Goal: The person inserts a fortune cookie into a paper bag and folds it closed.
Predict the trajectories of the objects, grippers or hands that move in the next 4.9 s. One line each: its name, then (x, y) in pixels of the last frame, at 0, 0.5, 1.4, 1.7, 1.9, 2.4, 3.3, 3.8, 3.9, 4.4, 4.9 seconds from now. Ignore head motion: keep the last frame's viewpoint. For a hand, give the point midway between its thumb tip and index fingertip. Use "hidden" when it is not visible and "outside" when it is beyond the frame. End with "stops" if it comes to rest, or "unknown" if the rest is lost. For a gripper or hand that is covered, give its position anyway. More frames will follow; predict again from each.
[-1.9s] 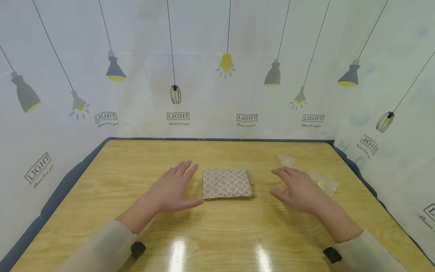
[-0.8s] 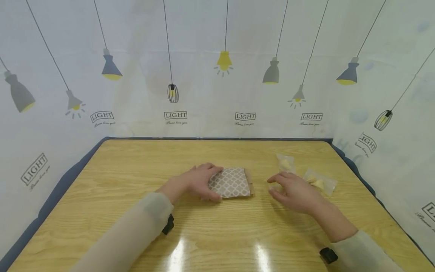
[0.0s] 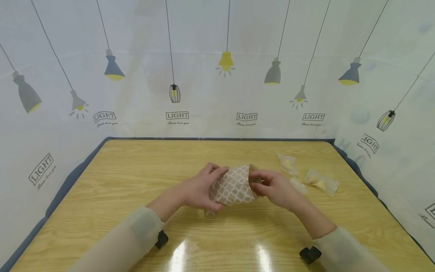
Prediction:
wrapped fortune cookie: (295, 185) (295, 185) (295, 185) (295, 185) (295, 185) (295, 185) (295, 185) (282, 190) (279, 187) (266, 167) (236, 171)
right hand: (248, 180) (242, 178) (241, 181) (243, 180) (243, 180) (261, 174) (283, 188) (280, 188) (280, 183) (279, 165) (259, 172)

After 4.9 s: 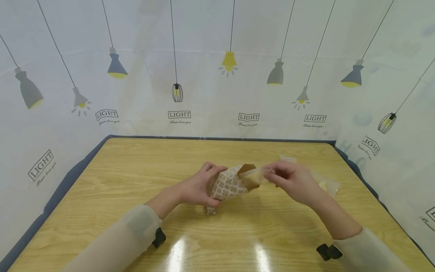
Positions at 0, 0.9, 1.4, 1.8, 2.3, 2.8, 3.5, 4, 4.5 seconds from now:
right hand: (261, 172) (238, 188) (242, 182) (240, 183) (242, 182) (240, 185) (247, 182) (292, 173) (317, 179)

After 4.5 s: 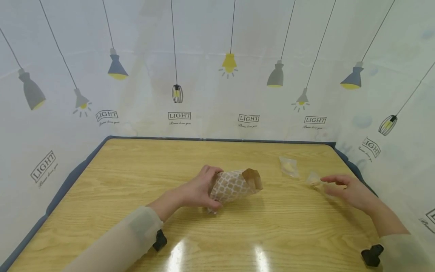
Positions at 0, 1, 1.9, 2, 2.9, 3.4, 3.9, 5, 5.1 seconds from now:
wrapped fortune cookie: (319, 183) (301, 177) (256, 179) (253, 179) hidden hidden hidden hidden hidden
right hand: (317, 181) (302, 172) (256, 175) (253, 174) (242, 183) (245, 181) (253, 183) (272, 174) (279, 169)

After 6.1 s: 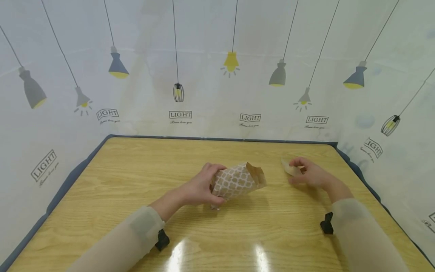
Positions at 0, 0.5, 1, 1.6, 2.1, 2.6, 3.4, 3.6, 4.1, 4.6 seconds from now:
wrapped fortune cookie: (292, 168) (287, 169) (271, 176) (256, 177) hidden hidden hidden hidden hidden hidden
left hand: (226, 183) (227, 183) (229, 184) (229, 182) (228, 181) (228, 181) (230, 182) (230, 181) (233, 179) (238, 176)
right hand: (285, 171) (284, 167) (272, 171) (255, 176) (248, 180) (243, 186) (243, 188) (243, 189) (247, 185) (252, 185)

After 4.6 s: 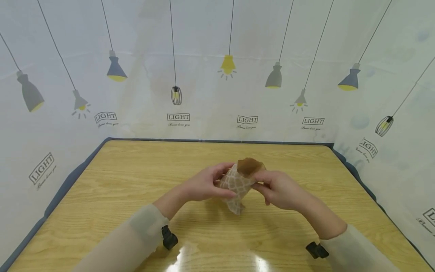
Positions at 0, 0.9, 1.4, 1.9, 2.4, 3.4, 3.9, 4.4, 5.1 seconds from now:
patterned paper bag: (239, 184) (236, 184) (239, 185) (236, 182) (239, 186) (241, 192) (241, 193) (241, 191) (241, 197)
left hand: (236, 177) (238, 180) (239, 177) (235, 172) (235, 171) (231, 171) (230, 171) (229, 169) (228, 175)
right hand: (249, 186) (243, 187) (247, 183) (256, 164) (248, 171) (254, 172) (252, 170) (253, 171) (252, 174)

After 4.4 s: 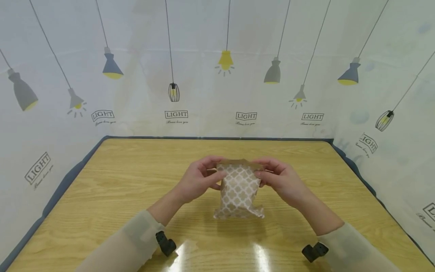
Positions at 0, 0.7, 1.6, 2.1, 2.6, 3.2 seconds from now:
patterned paper bag: (239, 189) (240, 195) (237, 199) (236, 197) (237, 194) (238, 192)
left hand: (227, 166) (226, 173) (235, 173) (232, 172) (228, 169) (227, 168)
right hand: (252, 168) (251, 171) (241, 175) (243, 174) (248, 170) (251, 168)

